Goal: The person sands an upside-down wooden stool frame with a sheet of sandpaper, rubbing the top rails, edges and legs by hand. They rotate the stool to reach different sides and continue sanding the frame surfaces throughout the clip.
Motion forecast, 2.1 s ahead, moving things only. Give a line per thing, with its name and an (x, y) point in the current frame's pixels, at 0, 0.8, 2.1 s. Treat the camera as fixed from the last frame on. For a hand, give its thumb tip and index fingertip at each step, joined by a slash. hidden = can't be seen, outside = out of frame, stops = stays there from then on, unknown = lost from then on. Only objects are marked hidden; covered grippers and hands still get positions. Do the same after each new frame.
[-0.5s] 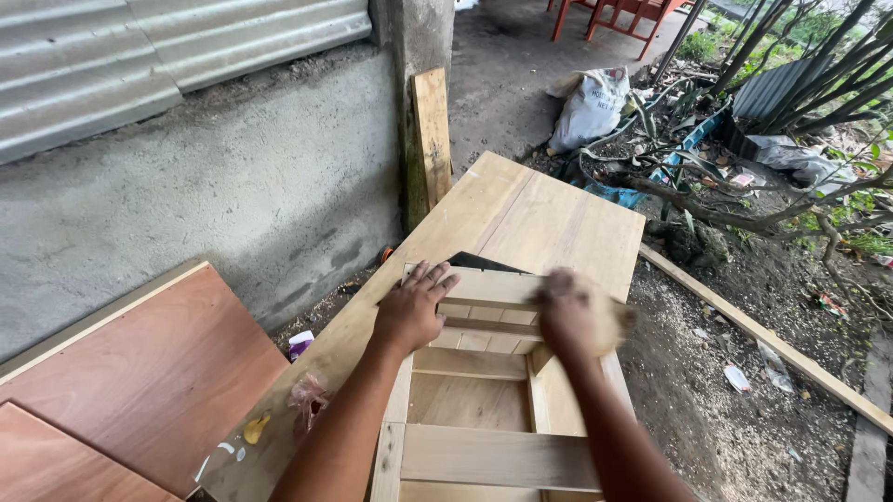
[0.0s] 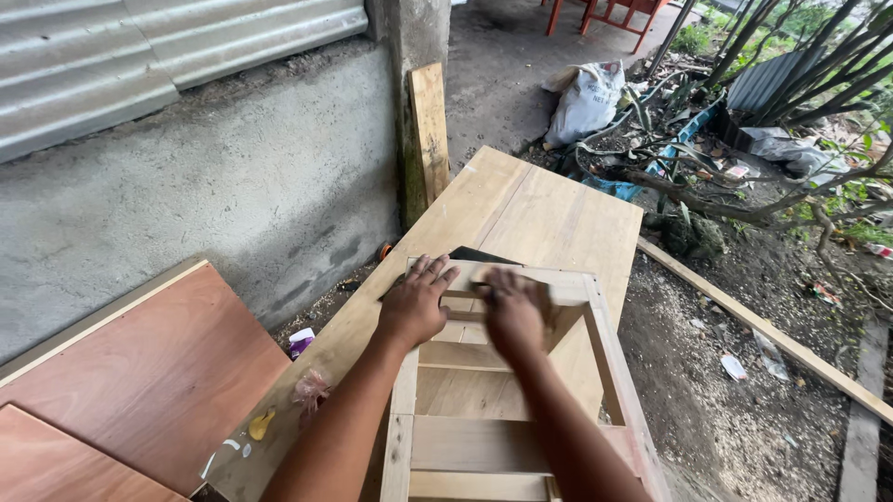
brown sandpaper sheet: (519, 296) (615, 294) (460, 280)
left hand: (446, 308)/(456, 269) (441, 302)/(455, 262) (422, 284)/(396, 254)
right hand: (490, 288)/(491, 276) (575, 278)/(581, 263) (426, 293)/(427, 275)

